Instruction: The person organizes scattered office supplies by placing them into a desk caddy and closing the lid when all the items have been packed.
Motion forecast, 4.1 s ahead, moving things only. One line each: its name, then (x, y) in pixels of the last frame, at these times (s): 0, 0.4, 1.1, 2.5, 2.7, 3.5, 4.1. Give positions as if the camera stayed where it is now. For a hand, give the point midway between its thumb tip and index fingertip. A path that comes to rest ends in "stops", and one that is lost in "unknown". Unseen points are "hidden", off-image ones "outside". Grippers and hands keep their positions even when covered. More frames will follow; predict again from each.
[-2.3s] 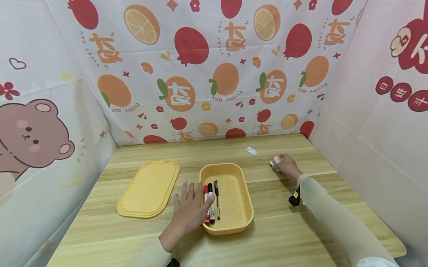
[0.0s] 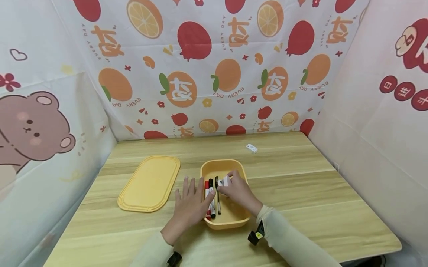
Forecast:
small pale pink stapler: (225, 182) (225, 185) (223, 187) (223, 192) stops
right hand: (211, 183) (210, 188) (209, 186) (232, 160) (236, 155) (239, 148) (241, 145)

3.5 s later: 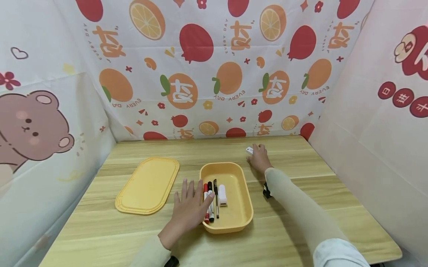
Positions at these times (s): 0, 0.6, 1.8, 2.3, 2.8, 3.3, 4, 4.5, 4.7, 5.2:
small white staple box: (250, 150) (250, 150) (249, 151) (243, 166) (238, 176) (237, 180) (233, 183) (230, 191) (230, 191) (233, 195)
right hand: (239, 151) (241, 148) (239, 153) (232, 168) (226, 179) (224, 179) (221, 184) (221, 192) (221, 192) (231, 169)

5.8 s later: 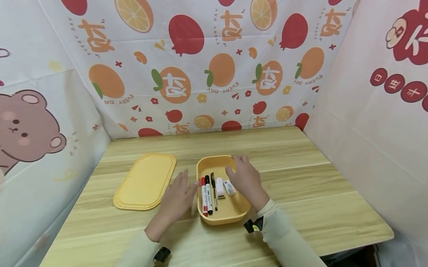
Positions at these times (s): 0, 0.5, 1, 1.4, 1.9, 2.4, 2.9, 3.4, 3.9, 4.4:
left hand: (179, 174) (133, 168) (109, 174) (110, 175) (113, 176) (109, 177) (108, 176) (110, 182) (111, 182) (113, 174)
right hand: (217, 162) (173, 172) (136, 172) (138, 177) (148, 177) (152, 177) (154, 172) (158, 173) (160, 173) (161, 163)

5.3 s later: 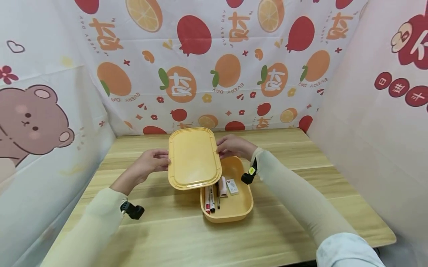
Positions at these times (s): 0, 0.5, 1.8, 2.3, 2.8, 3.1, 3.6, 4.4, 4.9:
yellow plastic caddy lid: (194, 157) (219, 160) (227, 173) (228, 174) (228, 174) (229, 174) (229, 174) (234, 176) (234, 172)
left hand: (159, 157) (185, 159) (192, 163) (221, 150) (235, 154) (237, 155) (236, 155) (234, 150) (226, 142)
right hand: (203, 150) (227, 153) (237, 164) (237, 165) (238, 166) (239, 166) (239, 166) (240, 159) (246, 153)

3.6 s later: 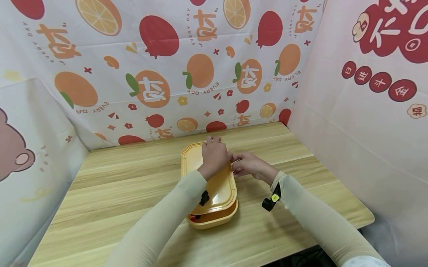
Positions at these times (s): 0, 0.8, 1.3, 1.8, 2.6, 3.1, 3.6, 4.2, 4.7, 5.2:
yellow plastic caddy lid: (209, 177) (214, 178) (213, 175) (211, 165) (205, 159) (204, 161) (204, 162) (209, 167) (204, 168) (206, 182)
left hand: (215, 157) (212, 152) (202, 145) (192, 134) (182, 131) (180, 133) (177, 133) (173, 144) (164, 154) (168, 167)
right hand: (219, 167) (219, 160) (224, 154) (224, 151) (211, 162) (208, 162) (210, 162) (217, 163) (220, 157) (220, 167)

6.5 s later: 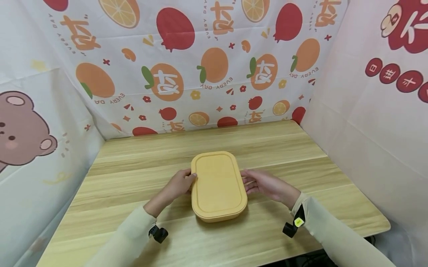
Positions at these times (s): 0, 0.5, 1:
left hand: (186, 174) (199, 162) (209, 171)
right hand: (229, 173) (219, 153) (210, 161)

